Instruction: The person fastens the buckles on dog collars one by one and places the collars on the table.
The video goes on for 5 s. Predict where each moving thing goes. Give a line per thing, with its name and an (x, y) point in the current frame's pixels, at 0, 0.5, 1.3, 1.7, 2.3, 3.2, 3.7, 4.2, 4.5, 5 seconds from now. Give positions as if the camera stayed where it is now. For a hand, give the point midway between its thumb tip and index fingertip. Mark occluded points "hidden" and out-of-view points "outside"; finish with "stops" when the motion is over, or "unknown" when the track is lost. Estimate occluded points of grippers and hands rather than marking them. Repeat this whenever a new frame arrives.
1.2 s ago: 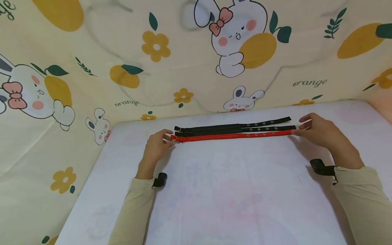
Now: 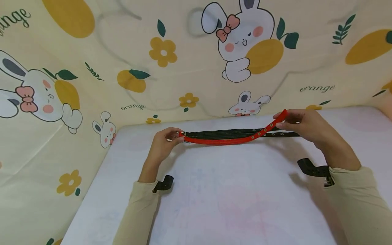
red dog collar: (232, 142) (230, 140) (229, 152) (228, 152) (229, 151) (226, 153) (225, 156) (223, 147) (223, 151) (223, 145)
left hand: (187, 136) (188, 126) (200, 124) (202, 122) (209, 124) (211, 129) (215, 130) (207, 122) (211, 124) (213, 126)
right hand: (278, 123) (266, 111) (246, 120) (239, 122) (230, 130) (223, 135) (221, 134) (230, 129) stops

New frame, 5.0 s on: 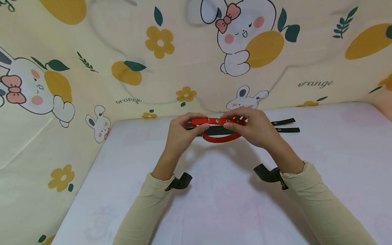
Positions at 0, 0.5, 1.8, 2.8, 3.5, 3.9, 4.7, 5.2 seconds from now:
red dog collar: (220, 140) (222, 143) (224, 148) (221, 150) (217, 149) (214, 155) (211, 146) (218, 151)
left hand: (211, 121) (215, 127) (217, 130) (214, 124) (214, 122) (214, 122) (211, 117) (205, 113)
right hand: (227, 123) (225, 128) (222, 131) (225, 122) (223, 120) (225, 123) (218, 118) (218, 121)

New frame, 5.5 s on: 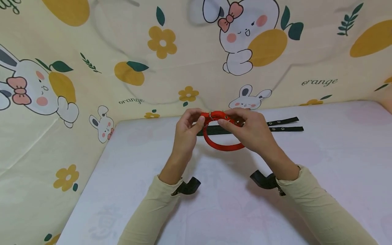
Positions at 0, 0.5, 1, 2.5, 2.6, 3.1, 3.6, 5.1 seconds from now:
red dog collar: (225, 148) (229, 147) (230, 146) (226, 145) (227, 146) (224, 142) (219, 137) (217, 147)
left hand: (207, 114) (215, 118) (210, 115) (218, 115) (218, 116) (214, 114) (208, 114) (216, 118)
right hand: (224, 119) (225, 121) (227, 119) (232, 109) (233, 110) (231, 112) (232, 117) (225, 120)

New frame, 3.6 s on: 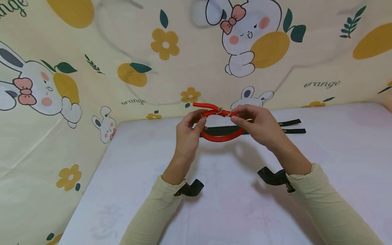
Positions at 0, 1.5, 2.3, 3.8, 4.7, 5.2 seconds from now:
red dog collar: (220, 139) (219, 148) (220, 141) (205, 148) (185, 168) (183, 171)
left hand: (210, 116) (218, 119) (206, 112) (195, 128) (177, 153) (177, 156)
right hand: (234, 118) (227, 121) (229, 124) (223, 126) (199, 152) (198, 155)

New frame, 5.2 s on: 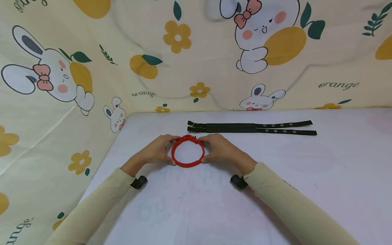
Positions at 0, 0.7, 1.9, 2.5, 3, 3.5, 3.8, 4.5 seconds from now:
black dog collar: (249, 131) (249, 131) (249, 130) (248, 130) (248, 130) (247, 132) (245, 132) (240, 138)
left hand: (183, 150) (191, 126) (191, 130) (192, 127) (191, 124) (191, 125) (190, 116) (188, 104)
right hand: (203, 150) (268, 117) (313, 133) (300, 119) (297, 114) (292, 118) (289, 114) (280, 106)

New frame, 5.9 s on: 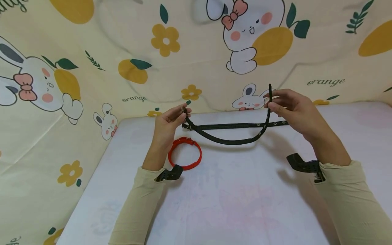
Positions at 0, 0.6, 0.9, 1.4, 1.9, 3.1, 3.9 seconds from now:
black dog collar: (238, 142) (239, 143) (238, 141) (236, 146) (232, 149) stops
left hand: (190, 109) (195, 108) (197, 109) (207, 115) (217, 122) (213, 119) (220, 124)
right hand: (271, 101) (263, 102) (256, 106) (245, 116) (235, 126) (237, 122) (235, 126)

